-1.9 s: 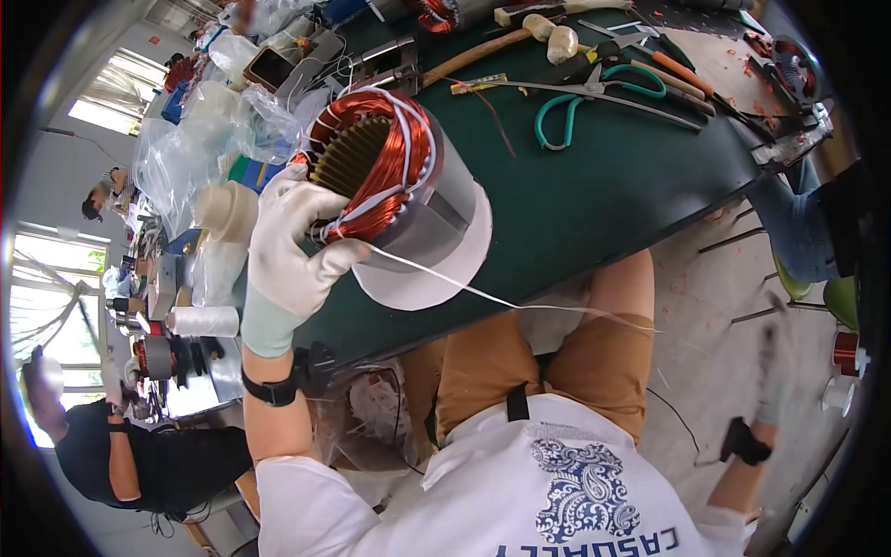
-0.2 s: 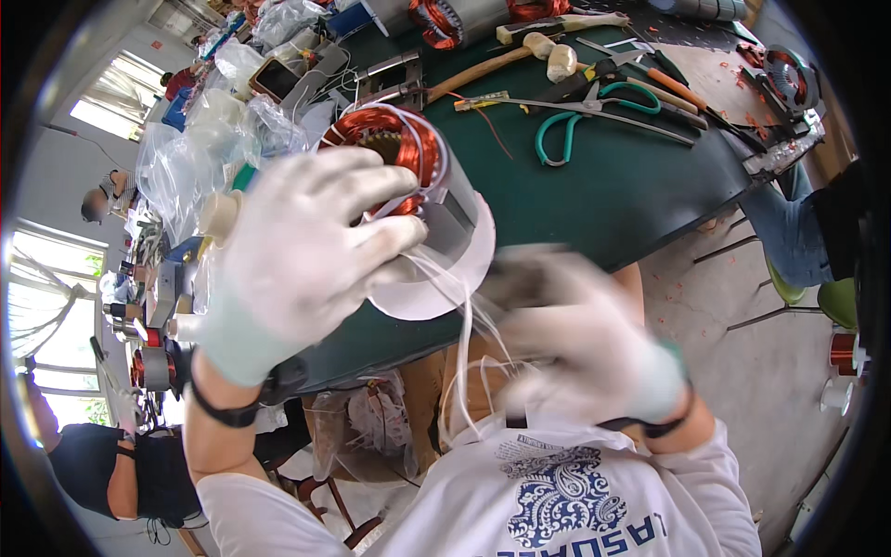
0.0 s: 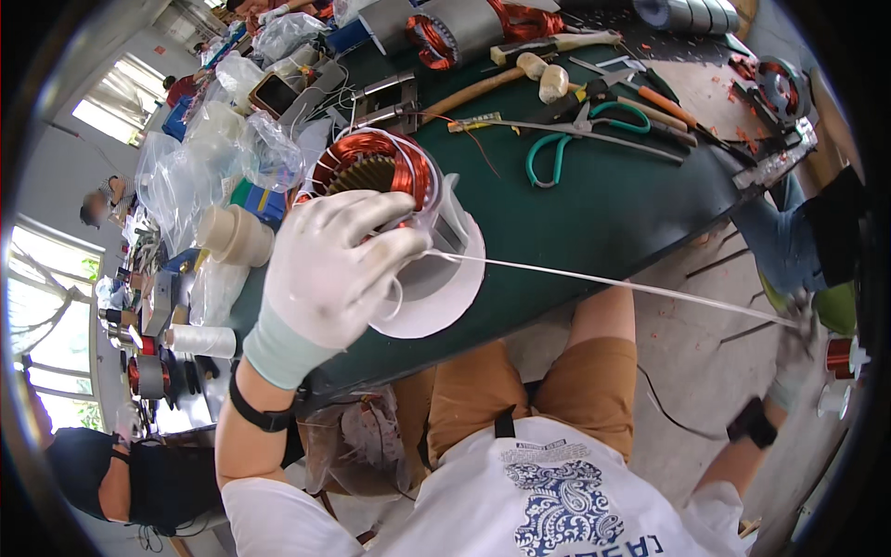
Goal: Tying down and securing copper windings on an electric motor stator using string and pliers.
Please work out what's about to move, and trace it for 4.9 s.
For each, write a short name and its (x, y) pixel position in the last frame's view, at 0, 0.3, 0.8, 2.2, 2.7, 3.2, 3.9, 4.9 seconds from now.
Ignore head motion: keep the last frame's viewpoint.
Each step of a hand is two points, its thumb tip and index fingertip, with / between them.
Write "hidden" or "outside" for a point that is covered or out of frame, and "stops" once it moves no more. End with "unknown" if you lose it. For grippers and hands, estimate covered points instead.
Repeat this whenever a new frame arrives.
white lacing string: (599, 280) (491, 270) (557, 277) (493, 239) (518, 265) (571, 264) (451, 294) (438, 303)
metal lacing needle: hidden hidden hidden (466, 270) hidden hidden (398, 287) (414, 372)
left hand: (386, 262)/(407, 241) (352, 256)/(351, 245) (340, 244)/(353, 229) (402, 231)/(380, 238) (405, 249)/(373, 237) (389, 267)/(359, 238) (350, 219)/(361, 195) (403, 383)/(416, 363)
right hand: (810, 312)/(798, 280) (806, 262)/(789, 252) (815, 344)/(814, 336) (453, 302)/(434, 338) (434, 338)/(425, 327) (780, 365)/(788, 341) (410, 335)/(416, 321) (565, 375)/(538, 342)

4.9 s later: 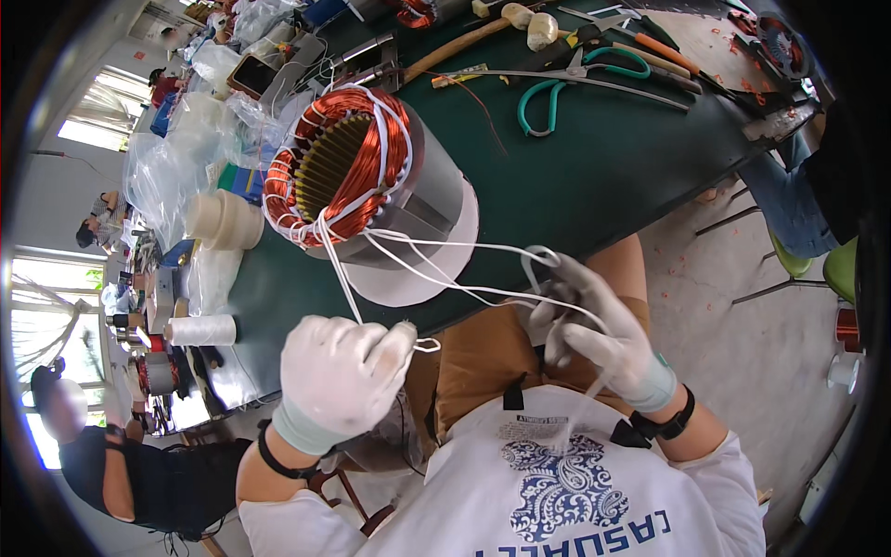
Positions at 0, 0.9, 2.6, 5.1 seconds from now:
white lacing string: (425, 265) (538, 282) (433, 293) (485, 306)
left hand: (393, 356)/(404, 334) (313, 267)/(319, 253) (522, 474)/(554, 443) (326, 230)/(324, 205)
right hand: (571, 339)/(540, 303) (815, 292)/(815, 295) (577, 244)/(557, 207) (616, 294)/(584, 280)

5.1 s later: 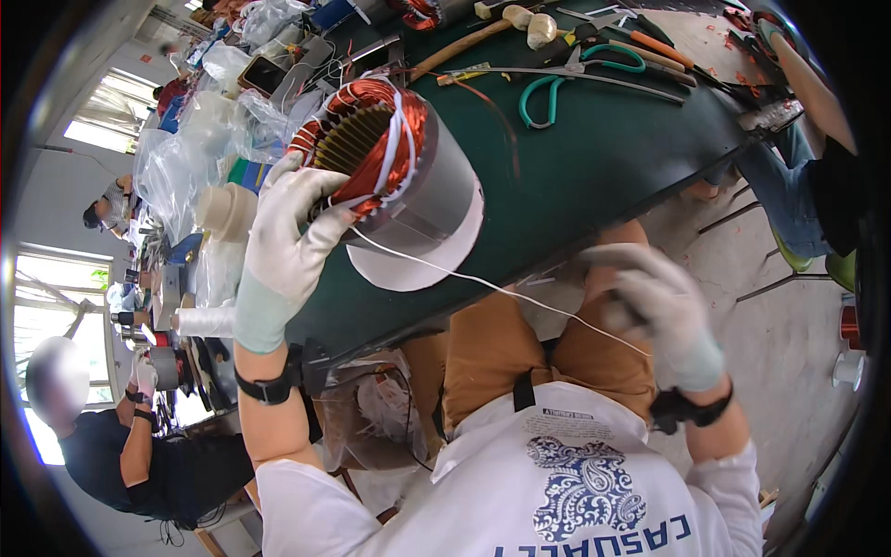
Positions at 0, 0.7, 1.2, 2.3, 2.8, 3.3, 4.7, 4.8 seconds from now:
motor stator with copper windings: (386, 167) (383, 158) (371, 152) (385, 148) (400, 159) (388, 151) (354, 159) (375, 157)
white lacing string: (494, 288) (391, 246) (555, 244) (462, 211) (580, 342) (519, 309) (479, 228) (458, 213)
metal lacing needle: hidden (396, 214) hidden hidden hidden (759, 294) hidden hidden
left hand: (342, 206)/(340, 184) (321, 187)/(347, 162) (363, 209)/(385, 183) (381, 180)/(365, 186) (394, 217)/(365, 167) (383, 196)/(383, 168) (539, 308)/(567, 267) (572, 337)/(596, 303)
right hand: (623, 276)/(591, 263) (407, 239)/(419, 240) (820, 333)/(827, 316) (438, 289)/(428, 273) (819, 418)/(825, 409) (762, 305)/(757, 284) (790, 231)/(787, 207) (568, 221)/(552, 220)

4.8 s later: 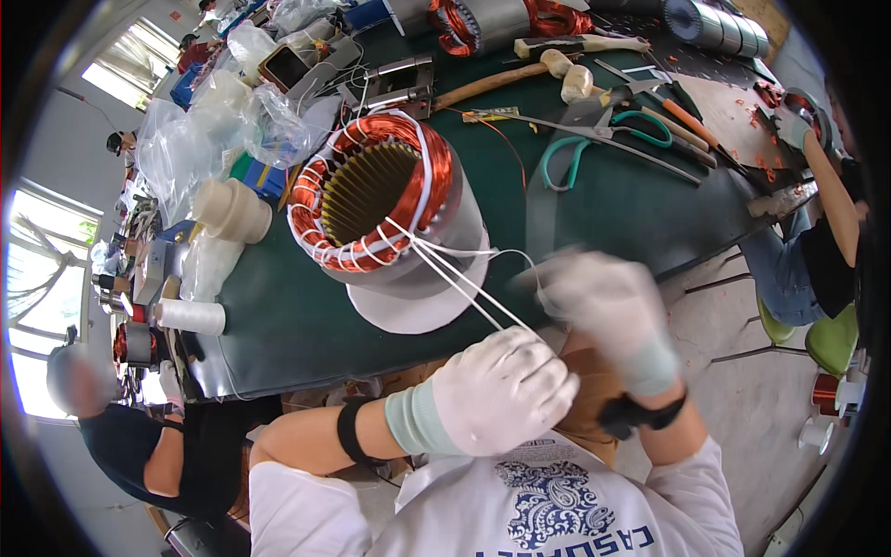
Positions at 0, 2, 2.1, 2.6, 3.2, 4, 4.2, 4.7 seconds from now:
motor stator with copper windings: (386, 205) (358, 213) (376, 203) (361, 199) (364, 210) (369, 207) (381, 204) (384, 213)
white lacing string: (459, 278) (499, 338) (493, 341) (476, 244) (445, 152) (439, 232) (452, 216) (426, 319)
metal lacing needle: hidden hidden hidden (345, 69) hidden hidden (390, 277) hidden
left hand: (547, 409)/(574, 383) (332, 252)/(323, 243) (346, 245)/(336, 226) (374, 268)/(382, 244) (368, 282)/(382, 265) (315, 208)/(337, 190) (323, 197)/(348, 171) (340, 247)/(371, 233)
right hand: (562, 303)/(547, 297) (776, 406)/(777, 389) (752, 345)/(749, 325) (374, 79)/(372, 88) (444, 255)/(384, 222) (406, 308)/(381, 316) (396, 296)/(397, 300) (467, 391)/(474, 348)

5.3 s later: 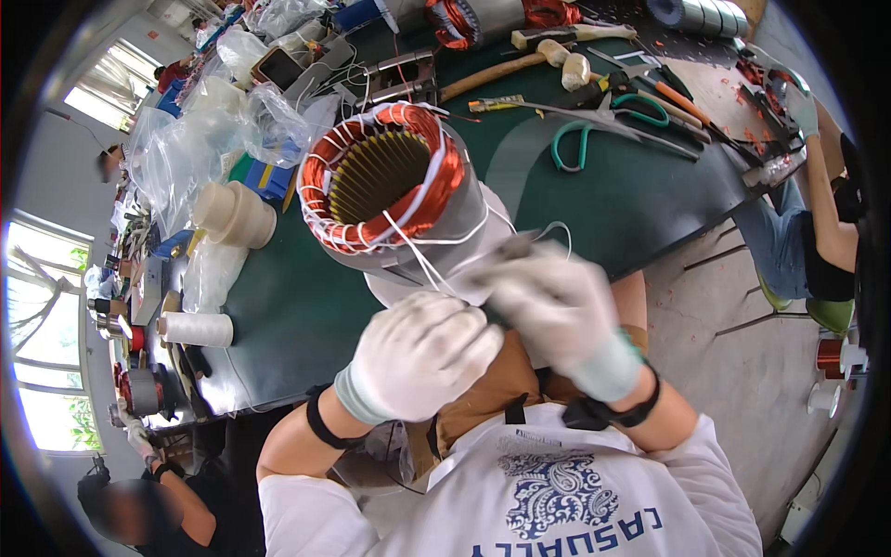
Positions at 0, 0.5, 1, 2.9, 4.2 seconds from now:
motor stator with copper windings: (393, 192) (387, 189) (403, 193) (392, 196) (420, 189)
white lacing string: (434, 258) (473, 238) (545, 298) (485, 229) (507, 284)
left hand: (467, 356)/(487, 335) (403, 254)/(381, 226) (369, 216)/(364, 207) (491, 366)/(520, 341) (421, 242)/(381, 206)
right hand: (501, 289)/(487, 273) (435, 321)/(433, 326) (774, 370)/(780, 350) (718, 266)/(709, 244) (669, 308)/(656, 283)

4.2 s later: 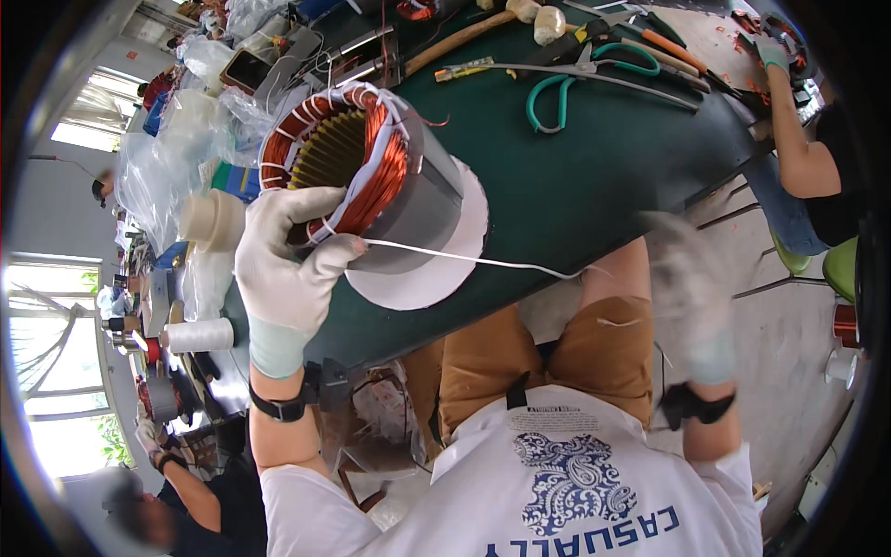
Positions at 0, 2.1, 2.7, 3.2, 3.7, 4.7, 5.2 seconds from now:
motor stator with copper windings: (362, 178) (342, 177) (364, 178) (350, 170) (349, 177) (363, 178) (350, 185)
white lacing string: (487, 262) (450, 229) (477, 317) (424, 254) (403, 262) (437, 245) (481, 215)
metal lacing needle: hidden hidden hidden (376, 210) (382, 219) (396, 240) hidden
left hand: (364, 235)/(325, 202) (380, 229)/(348, 204) (372, 232)/(356, 202) (364, 259)/(366, 220) (355, 240)/(345, 181) (310, 170)/(319, 154) (225, 208)/(234, 156)
right hand: (671, 279)/(656, 249) (408, 321)/(417, 321) (694, 253)/(679, 232) (416, 207)/(403, 185) (456, 274)/(431, 282) (403, 245)/(407, 221) (468, 288)/(413, 243)

